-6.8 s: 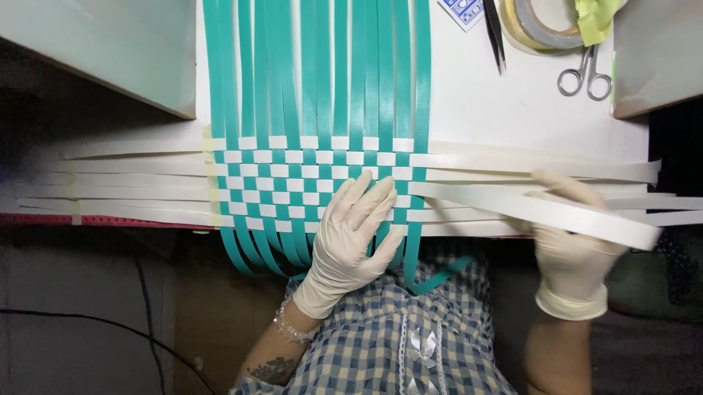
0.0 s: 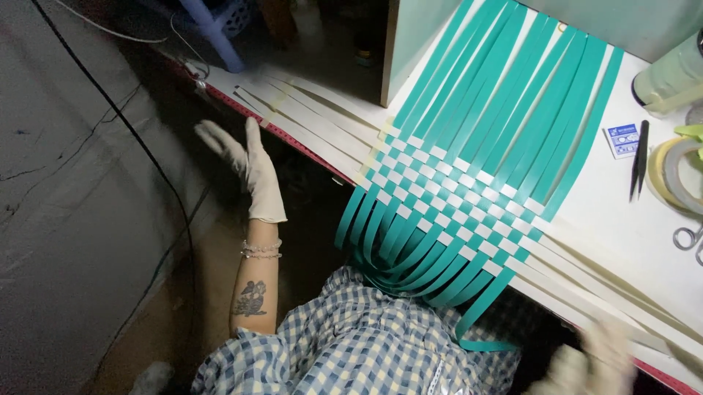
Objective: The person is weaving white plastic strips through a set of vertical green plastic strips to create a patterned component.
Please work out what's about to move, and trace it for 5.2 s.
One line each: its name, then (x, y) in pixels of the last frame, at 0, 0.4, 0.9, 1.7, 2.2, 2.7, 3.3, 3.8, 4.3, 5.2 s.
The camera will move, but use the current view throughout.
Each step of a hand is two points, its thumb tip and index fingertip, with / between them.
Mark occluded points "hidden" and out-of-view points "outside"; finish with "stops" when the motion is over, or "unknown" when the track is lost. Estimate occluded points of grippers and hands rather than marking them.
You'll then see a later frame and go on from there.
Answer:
piece of masking tape: (275, 101) (275, 101) (275, 101) (281, 93) (285, 87) hidden hidden (261, 84) (234, 110) (284, 226)
left hand: (249, 121)/(201, 123) (265, 71)/(266, 61) (298, 76)/(296, 79) (279, 102)/(283, 102) (267, 94)/(267, 76) (309, 96)/(284, 82) (297, 79)/(289, 73) (256, 66)/(263, 71) (178, 78)/(179, 69) (283, 233)/(284, 226)
right hand: (571, 348)/(588, 323) (327, 205)/(337, 145) (305, 149)/(323, 98) (314, 142)/(320, 103) (317, 140)/(318, 122) (319, 137)/(317, 119) (318, 143)/(319, 119) (318, 139)/(318, 117) (312, 136)/(299, 107) (314, 139)/(306, 108)

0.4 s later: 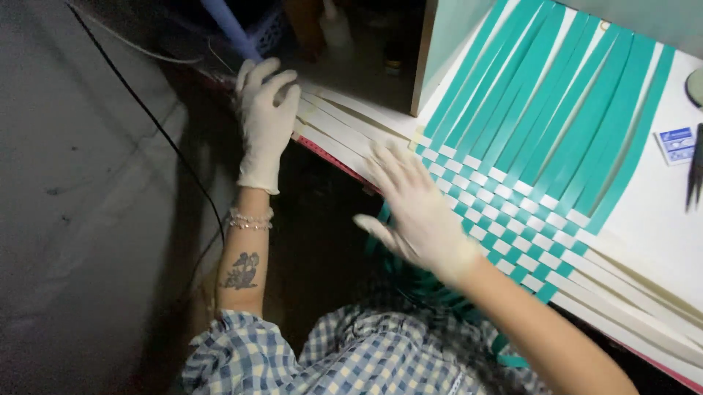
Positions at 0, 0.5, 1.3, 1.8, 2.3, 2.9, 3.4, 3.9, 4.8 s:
piece of masking tape: (304, 115) (304, 115) (309, 107) (312, 102) hidden hidden (288, 98) (262, 124) (308, 234)
left hand: (293, 86)/(294, 77) (324, 89)/(322, 91) (306, 115)/(309, 115) (294, 108)/(295, 92) (335, 108)/(310, 95) (324, 91)/(316, 86) (284, 81)/(291, 85) (211, 95)/(213, 86) (307, 241)/(308, 234)
right hand: (354, 221)/(364, 160) (331, 161)/(349, 110) (339, 154)/(346, 116) (342, 152)/(344, 134) (345, 149)/(342, 131) (343, 154)/(344, 131) (343, 151)/(344, 129) (338, 148)/(325, 120) (340, 151)/(332, 121)

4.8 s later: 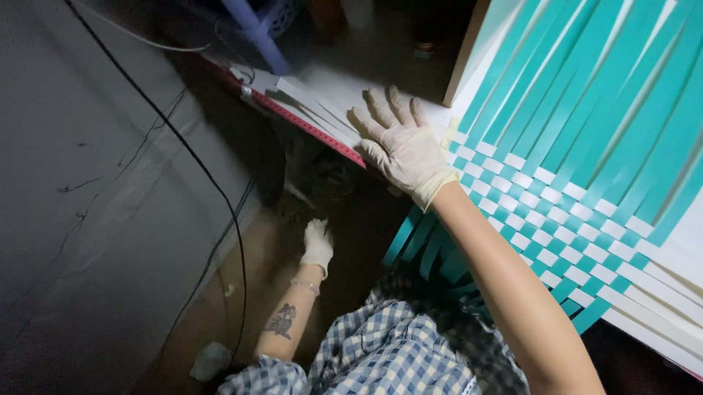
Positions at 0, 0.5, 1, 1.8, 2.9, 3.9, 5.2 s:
piece of masking tape: (323, 225) (318, 197) hidden hidden (271, 94) stops
left hand: (322, 233)/(322, 225) (290, 180)/(300, 164) (257, 142)/(255, 133) (257, 112)/(236, 100) (260, 120)/(247, 88) (393, 168)/(385, 123) (414, 198)/(415, 144)
right hand: (359, 145)/(350, 111) (379, 151)/(367, 125) (410, 288)/(394, 272) (432, 316)/(416, 300) (424, 312)/(406, 296) (468, 261)/(478, 226) (462, 256)/(487, 209)

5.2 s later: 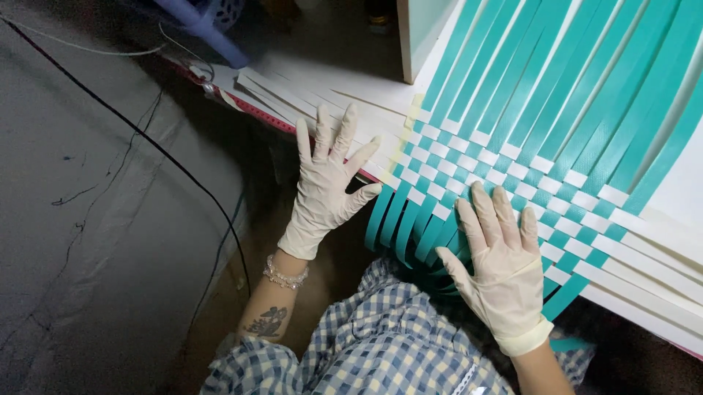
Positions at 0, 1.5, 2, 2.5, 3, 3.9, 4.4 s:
left hand: (383, 193)/(383, 135) (390, 161)/(404, 95) (331, 165)/(344, 102) (356, 121)/(350, 127) (305, 109)/(288, 67) (256, 63)/(246, 42) (275, 74)/(265, 89)

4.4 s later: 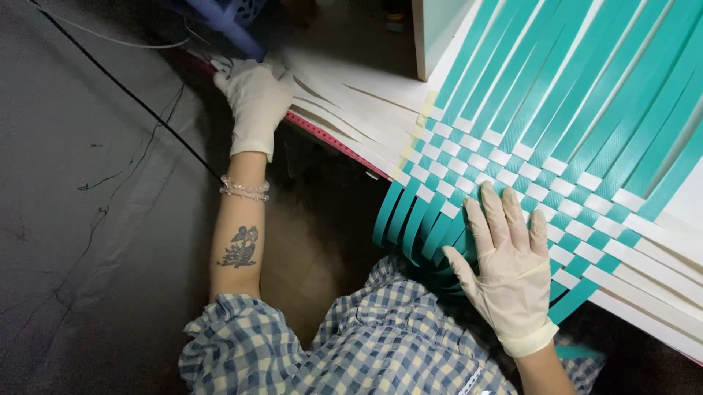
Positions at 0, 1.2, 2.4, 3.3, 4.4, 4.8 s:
left hand: (290, 69)/(280, 83) (312, 76)/(257, 28) (364, 108)/(374, 99) (408, 131)/(416, 117) (410, 104)/(410, 96) (410, 139)/(411, 135)

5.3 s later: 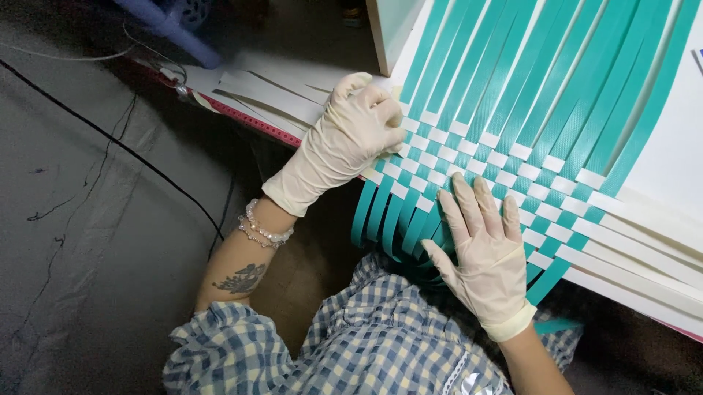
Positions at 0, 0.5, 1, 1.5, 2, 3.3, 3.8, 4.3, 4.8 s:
left hand: (387, 130)/(375, 83) (398, 132)/(388, 134) (401, 144)/(395, 148) (370, 139)/(371, 116) (346, 147)/(336, 142) (372, 205)/(370, 167) (544, 279)/(549, 219) (556, 267)/(578, 220) (557, 268)/(571, 208)
right hand: (422, 240)/(442, 190) (423, 241)/(441, 191) (423, 241)/(441, 192) (421, 242)/(441, 192) (420, 243)/(439, 192) (496, 311)/(484, 281) (699, 331)/(634, 261) outside outside

